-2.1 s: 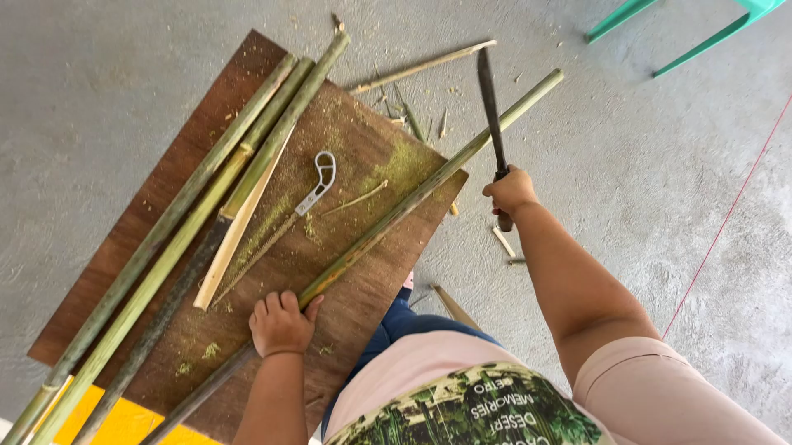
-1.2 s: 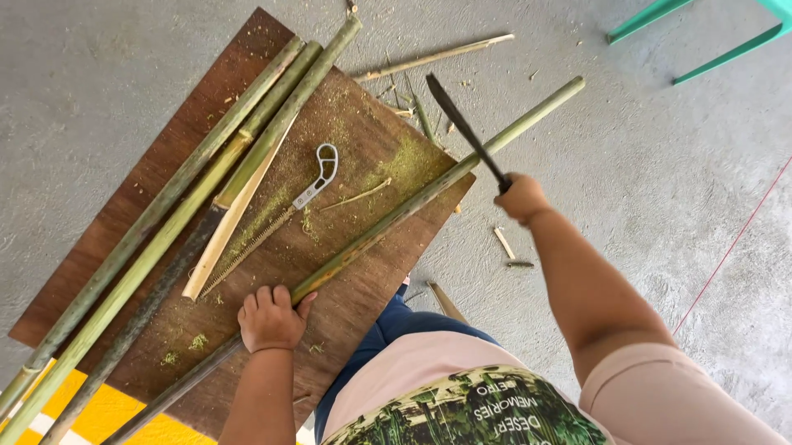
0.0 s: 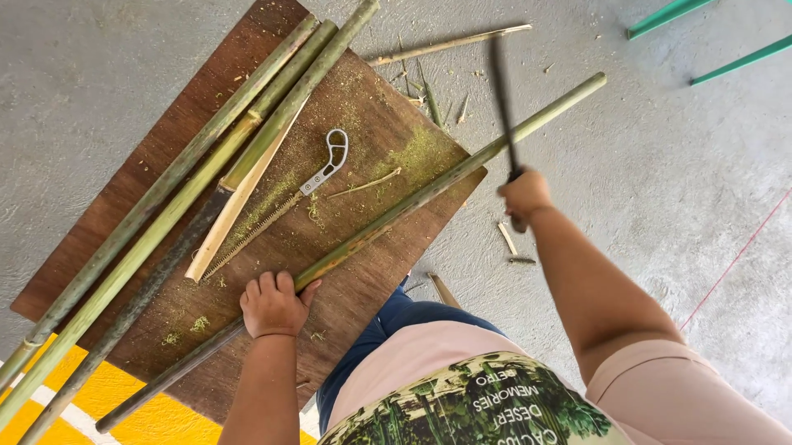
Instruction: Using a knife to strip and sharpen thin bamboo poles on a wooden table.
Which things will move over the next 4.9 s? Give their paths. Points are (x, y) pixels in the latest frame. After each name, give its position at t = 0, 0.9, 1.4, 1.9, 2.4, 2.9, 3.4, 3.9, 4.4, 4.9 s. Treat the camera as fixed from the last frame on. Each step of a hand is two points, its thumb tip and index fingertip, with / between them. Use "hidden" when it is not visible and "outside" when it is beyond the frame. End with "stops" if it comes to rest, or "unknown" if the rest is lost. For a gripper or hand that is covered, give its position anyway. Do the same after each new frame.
long dark machete knife: (507, 130) (519, 121) (482, 127) (460, 142) (472, 167) (409, 172) (397, 170) (352, 208) (363, 192) (388, 169)
green bamboo pole with one dark end: (359, 242) (360, 243) (355, 244) (347, 245) (330, 212) (297, 215) (286, 232) (260, 263) (253, 290) (256, 282)
left hand: (318, 282)/(284, 283) (319, 283)/(283, 284) (322, 280)/(286, 281) (321, 276)/(288, 280) (289, 288)/(269, 276) (223, 349)/(201, 341) (220, 360)/(198, 365) (186, 409)/(167, 393) (176, 417)/(165, 399) (180, 408)/(164, 398)
right hand: (498, 195)/(510, 182) (526, 182)/(531, 174) (502, 194)/(510, 184) (490, 199)/(494, 185) (477, 221)/(485, 220) (430, 227)/(442, 219) (410, 222)/(421, 219) (380, 231)/(379, 227) (387, 224)/(389, 219) (404, 210)/(402, 200)

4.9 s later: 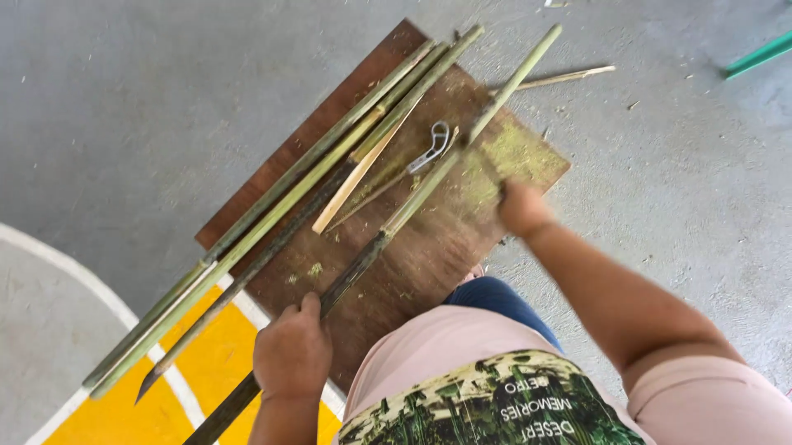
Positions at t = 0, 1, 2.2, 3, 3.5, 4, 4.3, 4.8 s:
long dark machete knife: (489, 167) (452, 196) (416, 210) (463, 196) (429, 206) (466, 198) (485, 179) (474, 188)
green bamboo pole with one dark end: (387, 232) (392, 217) (393, 225) (397, 229) (384, 233) (388, 233) (383, 235) (378, 237)
left hand: (323, 320)/(313, 309) (307, 321)/(300, 298) (305, 318)/(301, 303) (302, 342)/(291, 321) (266, 353)/(258, 338) (266, 347)/(260, 338) (260, 348)/(254, 340) (259, 349)/(252, 337)
right hand: (500, 202)/(498, 195) (480, 218)/(477, 215) (473, 245)/(469, 238) (499, 226)/(491, 216) (486, 235)/(481, 231) (498, 223)/(491, 220) (514, 212)/(507, 203) (507, 216)/(504, 214)

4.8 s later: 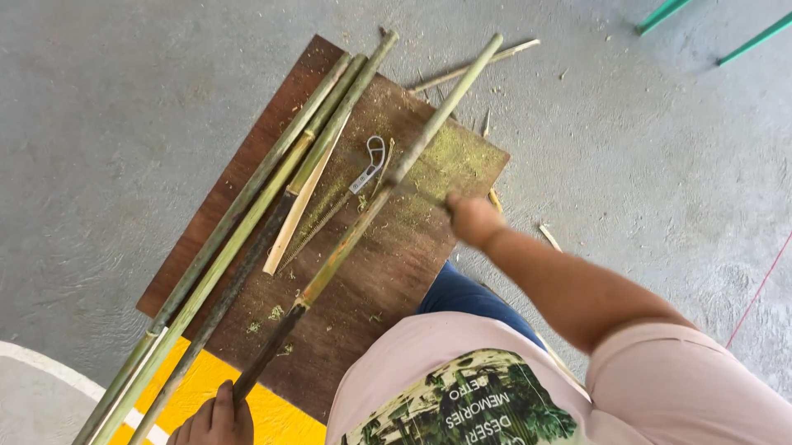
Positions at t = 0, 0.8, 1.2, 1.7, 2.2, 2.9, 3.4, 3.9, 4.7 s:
long dark machete knife: (418, 193) (424, 179) (364, 230) (396, 224) (509, 93) (555, 9) outside (213, 281) (405, 210)
green bamboo pole with one dark end: (337, 257) (335, 259) (344, 261) (360, 250) (378, 221) (444, 119) (431, 15) (157, 290) (304, 313)
left hand: (233, 394)/(224, 384) (231, 403)/(220, 397) (252, 395)/(240, 388) (280, 404)/(265, 379) (305, 366)/(288, 346) (349, 298)/(346, 285) (394, 223)/(355, 168) outside/(45, 336) outside
right hand: (454, 215)/(452, 212) (457, 203)/(454, 197) (427, 257)/(425, 246) (429, 235)/(421, 230) (484, 157)/(495, 155) (452, 94)/(491, 69) outside (318, 234)/(327, 206) (417, 246)/(420, 240)

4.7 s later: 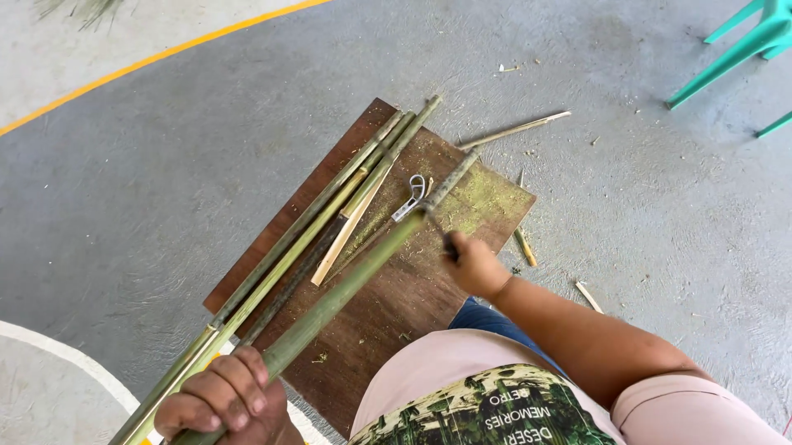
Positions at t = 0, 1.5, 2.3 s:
long dark machete knife: (436, 225) (415, 228) (382, 267)
left hand: (192, 441)/(219, 424) (201, 378)/(205, 401) (230, 368)/(236, 404)
right hand: (445, 259)/(448, 255) (463, 261)/(457, 259) (463, 284)/(459, 281)

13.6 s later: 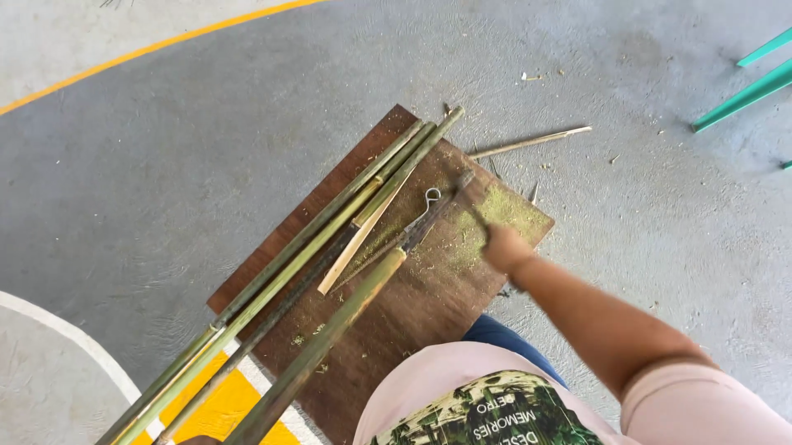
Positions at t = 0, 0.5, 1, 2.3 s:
long dark machete knife: (476, 216) (453, 212) (454, 220) (465, 185)
right hand: (479, 246)/(481, 240) (463, 244)/(461, 243) (464, 254)/(463, 255) (476, 236)/(469, 227)

